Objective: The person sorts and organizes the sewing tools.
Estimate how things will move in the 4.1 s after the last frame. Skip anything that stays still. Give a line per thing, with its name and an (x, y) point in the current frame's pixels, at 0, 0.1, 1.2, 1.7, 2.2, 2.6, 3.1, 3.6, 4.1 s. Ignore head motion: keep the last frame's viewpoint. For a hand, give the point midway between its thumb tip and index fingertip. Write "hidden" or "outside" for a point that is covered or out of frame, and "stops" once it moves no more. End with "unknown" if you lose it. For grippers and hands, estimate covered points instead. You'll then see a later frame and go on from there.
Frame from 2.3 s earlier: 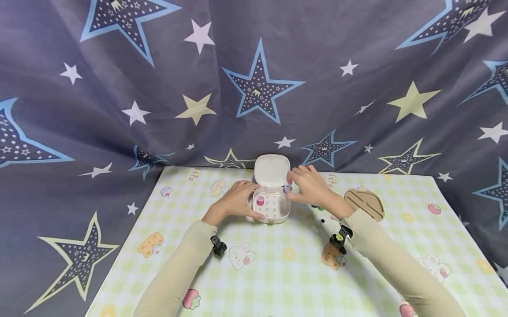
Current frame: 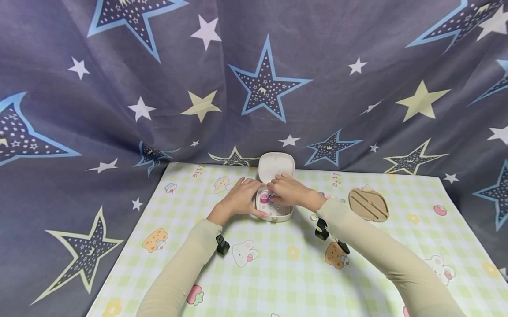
right hand: (266, 197) (266, 197) (265, 198) (264, 198) (273, 187) (292, 183) (307, 193) (312, 199) (311, 199)

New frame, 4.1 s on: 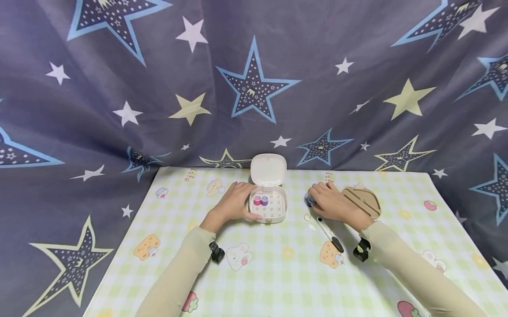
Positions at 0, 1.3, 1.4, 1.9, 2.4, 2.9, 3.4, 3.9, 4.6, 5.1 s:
dark blue thread spool: (310, 201) (309, 202) (309, 201) (308, 199) (297, 197) (282, 193) (275, 195) (273, 196) stops
right hand: (304, 199) (301, 201) (301, 201) (301, 199) (291, 193) (277, 190) (270, 192) (267, 194) (266, 197) (265, 199)

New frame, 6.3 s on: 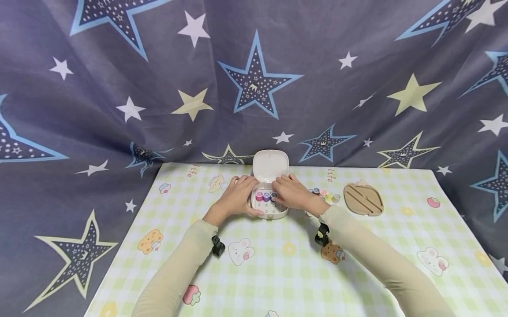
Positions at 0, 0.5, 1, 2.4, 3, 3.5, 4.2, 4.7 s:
green thread spool: hidden hidden (321, 200) (322, 199) (321, 199) (317, 199) (300, 193) (284, 193)
right hand: (267, 195) (271, 187) (297, 178) (315, 198) (315, 199) (312, 198) (296, 190) (280, 190)

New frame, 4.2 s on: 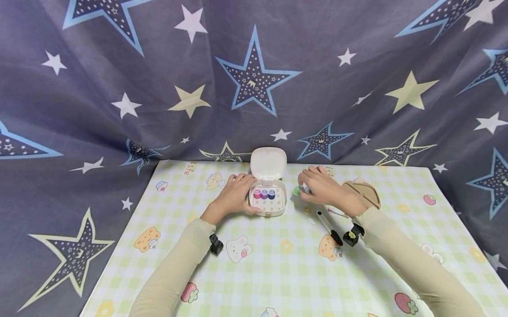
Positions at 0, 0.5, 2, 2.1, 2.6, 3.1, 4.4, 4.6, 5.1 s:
green thread spool: (298, 191) (282, 191) (278, 193) stops
right hand: (294, 188) (278, 188) (272, 192) (272, 193) (272, 192) (271, 192) (305, 185) stops

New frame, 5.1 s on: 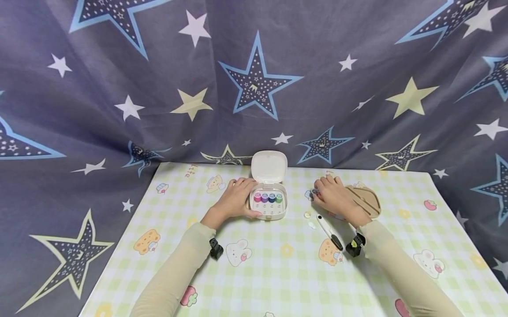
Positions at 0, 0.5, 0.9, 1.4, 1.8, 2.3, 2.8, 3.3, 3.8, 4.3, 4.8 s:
black thread spool: (314, 193) (314, 193) (313, 193) (311, 193) (303, 191) (281, 193) (266, 196) (259, 199) stops
right hand: (309, 190) (308, 191) (307, 191) (305, 189) (298, 188) (276, 189) (260, 195) (252, 198) (250, 201) stops

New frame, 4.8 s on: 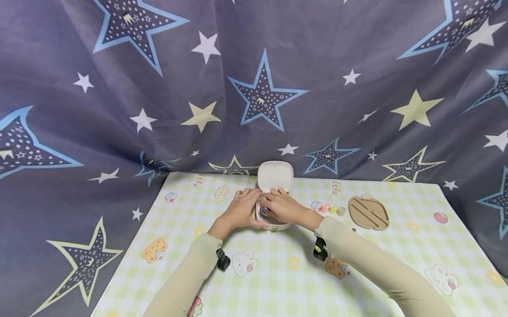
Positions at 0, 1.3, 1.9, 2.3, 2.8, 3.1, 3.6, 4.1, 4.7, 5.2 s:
light pink thread spool: (324, 209) (324, 209) (324, 209) (324, 209) (324, 209) (324, 209) (325, 206) (324, 205) (323, 205) (311, 197)
right hand: (256, 211) (256, 210) (275, 190) (302, 182) (316, 194) (318, 199) (320, 202) (320, 202) (318, 202) (306, 194)

